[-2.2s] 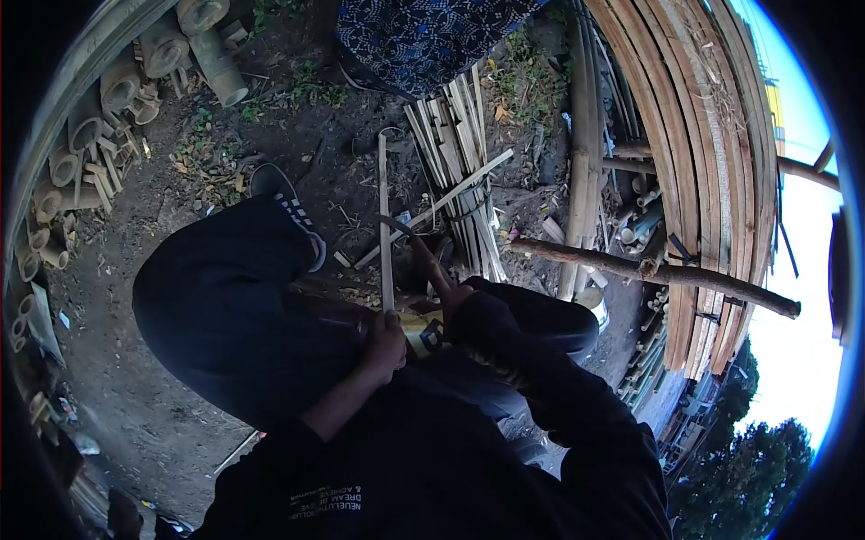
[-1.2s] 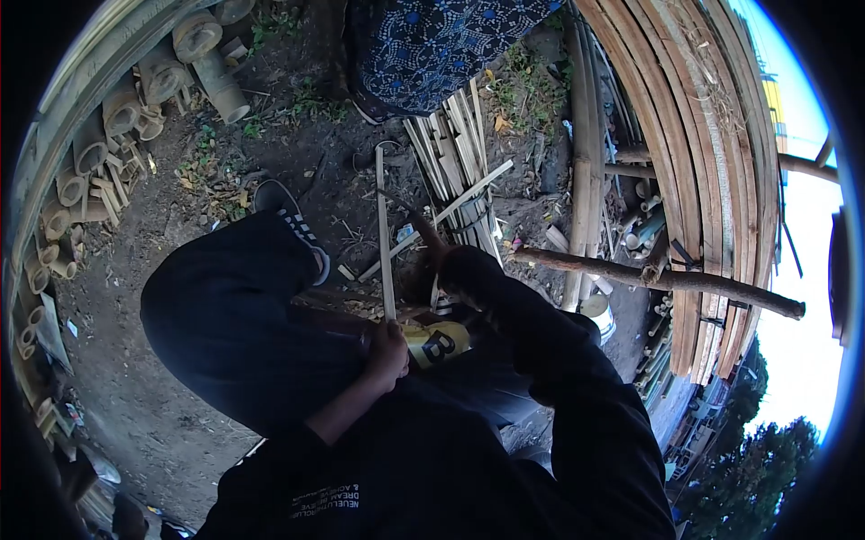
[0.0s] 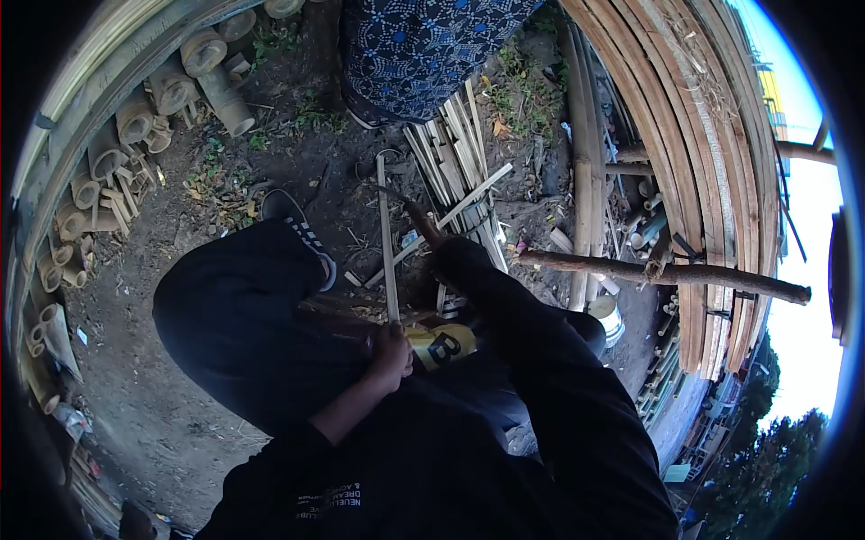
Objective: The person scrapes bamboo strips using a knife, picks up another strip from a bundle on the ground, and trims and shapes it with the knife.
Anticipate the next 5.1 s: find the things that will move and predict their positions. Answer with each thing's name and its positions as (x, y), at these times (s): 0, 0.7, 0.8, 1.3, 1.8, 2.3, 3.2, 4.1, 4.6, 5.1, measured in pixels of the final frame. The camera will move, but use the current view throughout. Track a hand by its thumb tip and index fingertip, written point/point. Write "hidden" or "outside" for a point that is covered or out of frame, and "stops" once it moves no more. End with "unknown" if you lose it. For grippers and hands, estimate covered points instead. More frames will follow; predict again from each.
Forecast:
wooden-handled knife: (422, 221) (424, 234) (418, 216) (412, 204) (408, 194) (416, 219) (415, 206) (418, 196) (420, 237) (470, 220)
straight bamboo strip: (388, 247) (388, 251) (389, 250) (387, 244) (387, 247) (391, 248) (390, 255) (393, 252) (405, 263) (422, 273)
left hand: (399, 322)/(405, 335) (398, 324)/(403, 338) (399, 324)/(405, 339) (397, 324)/(404, 337) (397, 321)/(403, 334) (405, 333)/(409, 346) (399, 334)/(405, 347) (396, 336)/(403, 350) (402, 339)/(411, 347) (415, 343)/(412, 345)
right hand: (444, 272)/(432, 223) (440, 276)/(429, 225) (433, 255)/(426, 205) (440, 265)/(425, 212) (430, 247)/(422, 200) (438, 262)/(427, 217) (417, 232)/(422, 211) (421, 197)/(420, 214) (413, 263)/(417, 233) (452, 269)/(481, 237)

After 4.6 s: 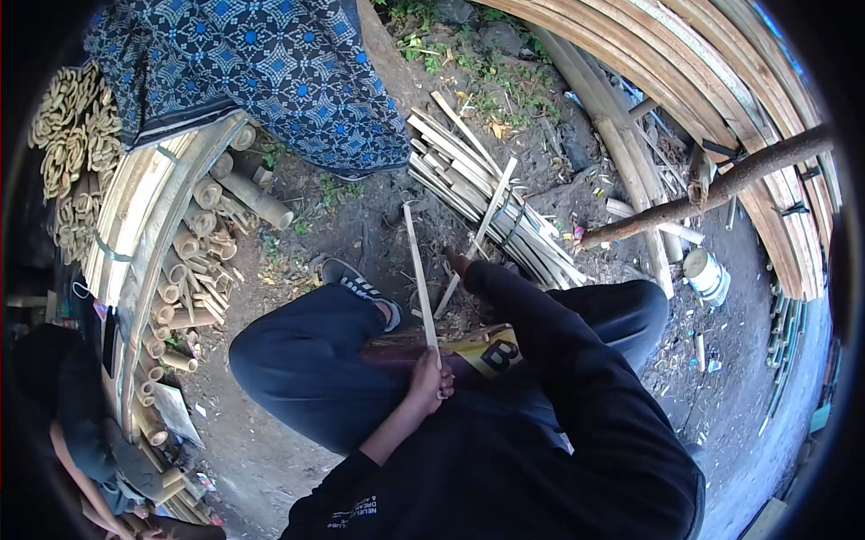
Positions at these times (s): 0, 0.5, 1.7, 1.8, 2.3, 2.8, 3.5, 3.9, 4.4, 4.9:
wooden-handled knife: (453, 258) (465, 226) (512, 202) (515, 204) (501, 213) (469, 258) (456, 284) (456, 257) (473, 231) (502, 248)
straight bamboo strip: (420, 283) (435, 288) (416, 166) (413, 164) (416, 187) (418, 263) (435, 274) (434, 276) (451, 261) (549, 40)
left hand: (436, 350)/(448, 357) (449, 352)/(446, 354) (395, 294)/(411, 303) (398, 291)/(414, 300) (399, 289)/(397, 288) (431, 323)/(430, 322) (446, 329)/(445, 332) (447, 334)/(445, 337) (451, 334)/(450, 339) (512, 214)/(514, 213)
right hand: (452, 283)/(452, 255) (467, 276)/(484, 237) (514, 271)/(539, 217) (515, 272)/(540, 219) (506, 277)/(527, 224) (478, 310)/(490, 264) (460, 324)/(471, 281) (455, 297)/(467, 259) (469, 267)/(488, 228) (505, 293)/(514, 250)

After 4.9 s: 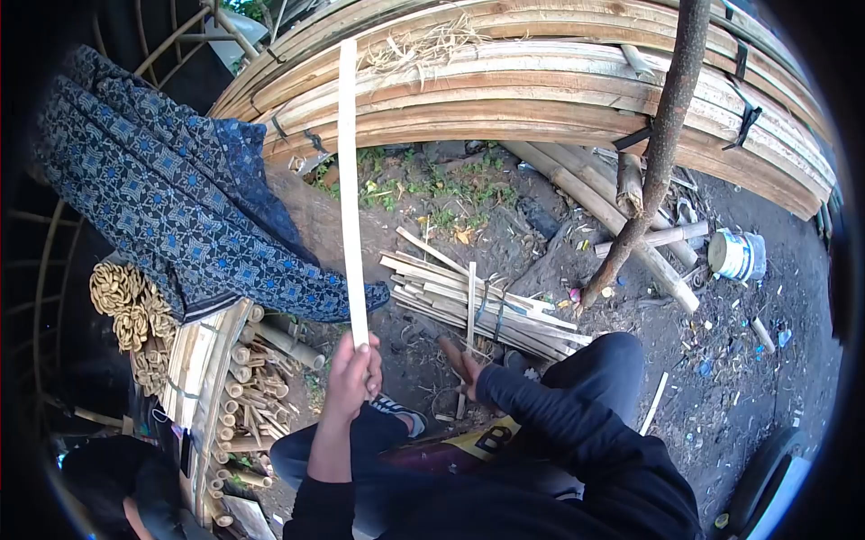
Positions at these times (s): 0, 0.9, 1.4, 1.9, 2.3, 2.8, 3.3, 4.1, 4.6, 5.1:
wooden-handled knife: (450, 352) (430, 342) (424, 352) (424, 349) (446, 331) (441, 303) (397, 352) (475, 285) (398, 258) (482, 324)
straight bamboo strip: (350, 209) outside hidden hidden hidden hidden hidden hidden hidden hidden
left hand: (366, 345)/(374, 343) outside outside outside outside (265, 301)/(307, 262) (275, 314)/(307, 279) (355, 345)/(359, 345) (283, 340)/(314, 307) (361, 385)/(363, 369)
right hand: (460, 389)/(466, 349) (444, 383)/(445, 343) (440, 392)/(437, 353) (440, 388)/(439, 350) (453, 374)/(459, 333) (440, 348)/(453, 303) (411, 394)/(413, 351) (470, 310)/(479, 296) (370, 293)/(392, 254) (476, 367)/(491, 333)

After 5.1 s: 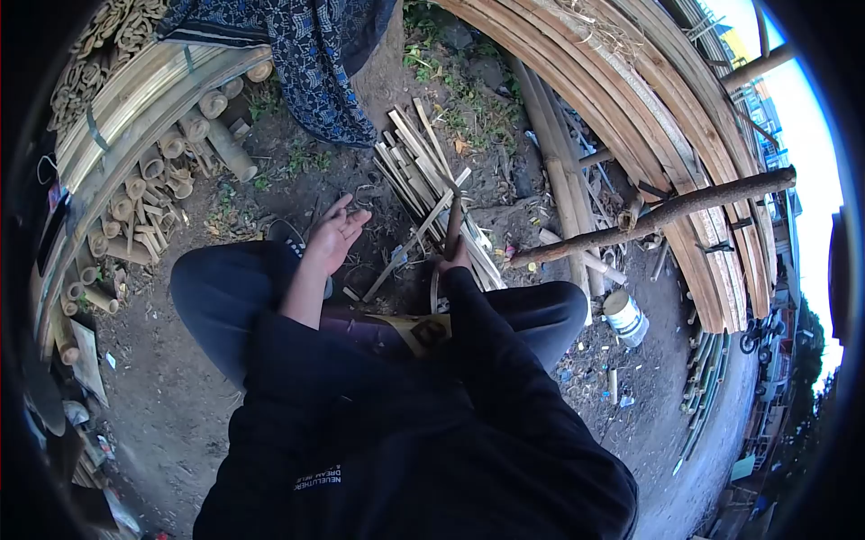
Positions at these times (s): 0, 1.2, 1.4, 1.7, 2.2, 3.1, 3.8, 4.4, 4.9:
wooden-handled knife: (454, 223) (476, 247) (476, 247) (476, 247) (488, 223) (541, 176) (506, 189) (493, 217) (517, 217)
left hand: (344, 212)/(347, 197) (567, 282)/(558, 278) (613, 315)/(596, 313) (432, 219)/(432, 223) (414, 133)/(437, 134) (402, 154)/(401, 156) (397, 149)/(395, 144) (406, 184)/(400, 177) (419, 246)/(414, 243)
right hand: (435, 256)/(463, 235) (492, 221)/(501, 233) (517, 190)/(513, 204) (502, 215)/(519, 228) (473, 250)/(486, 256) (522, 189)/(533, 188) (502, 229)/(499, 209) (486, 243)/(477, 219) (509, 245)/(501, 226)

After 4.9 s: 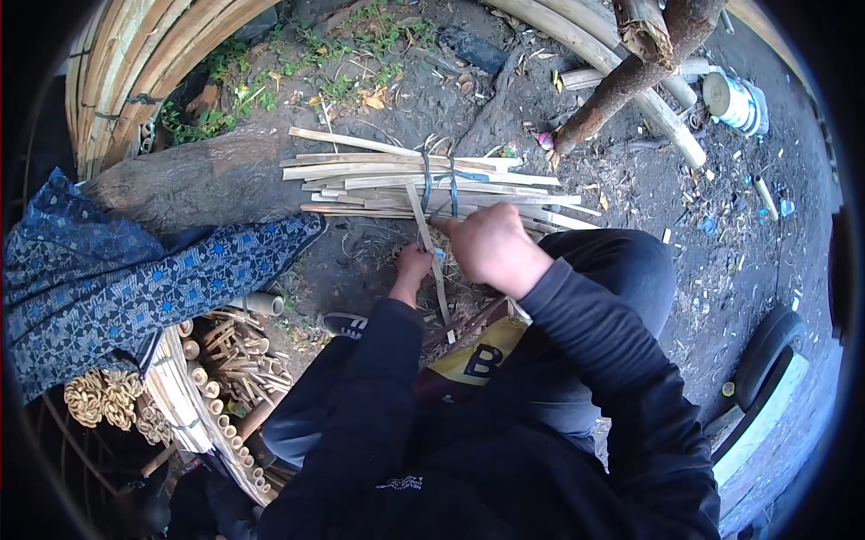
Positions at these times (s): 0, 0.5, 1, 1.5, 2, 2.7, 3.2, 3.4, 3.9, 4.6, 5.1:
wooden-handled knife: (445, 225) (434, 245) (375, 204) (375, 212) (402, 184) (354, 273) (372, 377) (360, 397) (343, 406) (383, 416) (401, 458)
crooked bamboo strip: (430, 248) (308, 253) (269, 284) (311, 262) (356, 224) (272, 342) (264, 396) (280, 404) (314, 403) (335, 366) (352, 410)
left hand: (431, 251)/(427, 248) (269, 261)/(267, 258) (229, 287)/(231, 284) (308, 260)/(306, 254) (252, 310)/(243, 305) (205, 381)/(198, 362) (262, 387)/(259, 383) (291, 401)/(294, 401) (336, 414)/(339, 401) (377, 393)/(373, 384) (387, 421)/(389, 421)
right hand: (479, 252)/(454, 222) (488, 253)/(440, 222) (421, 244)/(421, 195) (389, 244)/(401, 201) (411, 211)/(428, 170) (403, 285)/(399, 245) (419, 372)/(418, 341) (408, 395)/(410, 369) (384, 401)/(395, 378) (417, 405)/(422, 382) (426, 435)/(426, 416)

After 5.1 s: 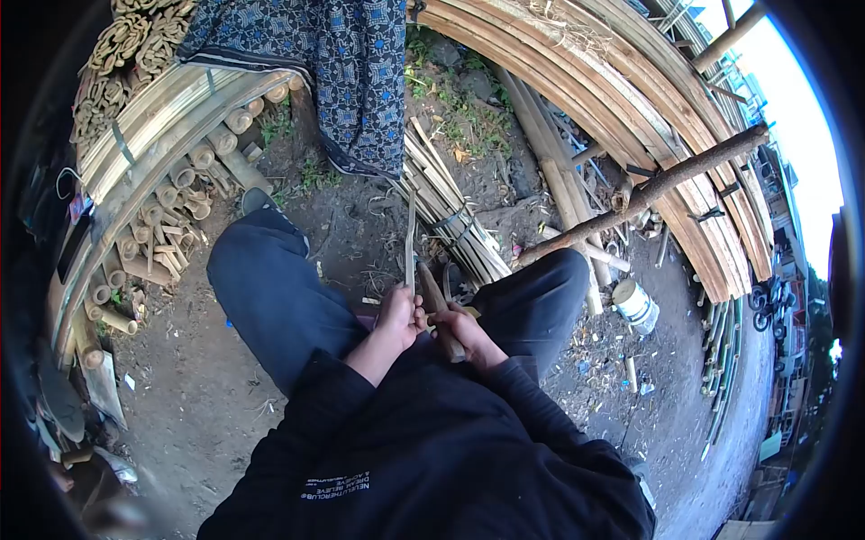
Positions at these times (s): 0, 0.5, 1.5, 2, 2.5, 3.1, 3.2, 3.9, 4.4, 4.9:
wooden-handled knife: (437, 301) (418, 310) (433, 227) (443, 231) (444, 249) (442, 272) (444, 268) (435, 259) (441, 260) (454, 250)
crooked bamboo strip: (409, 247) (389, 245) (397, 241) (402, 242) (413, 248) (408, 245) (408, 238) (527, 93) (678, 59) (716, 73)
left hand: (409, 286)/(411, 287) (397, 290)/(402, 290) (396, 293)/(405, 298) (398, 283)/(407, 290) (415, 288)/(417, 291) (412, 291)/(417, 296) (411, 289)/(415, 294) (482, 156)/(486, 165) (661, 60)/(654, 59) (725, 63)/(718, 62)
right hand: (435, 316)/(432, 307) (419, 318)/(416, 321) (447, 264)/(456, 252) (452, 262)/(462, 254) (453, 272)/(457, 255) (451, 303)/(457, 273) (452, 297)/(456, 277) (442, 283)/(442, 265) (451, 284)/(448, 263) (464, 277)/(465, 248)

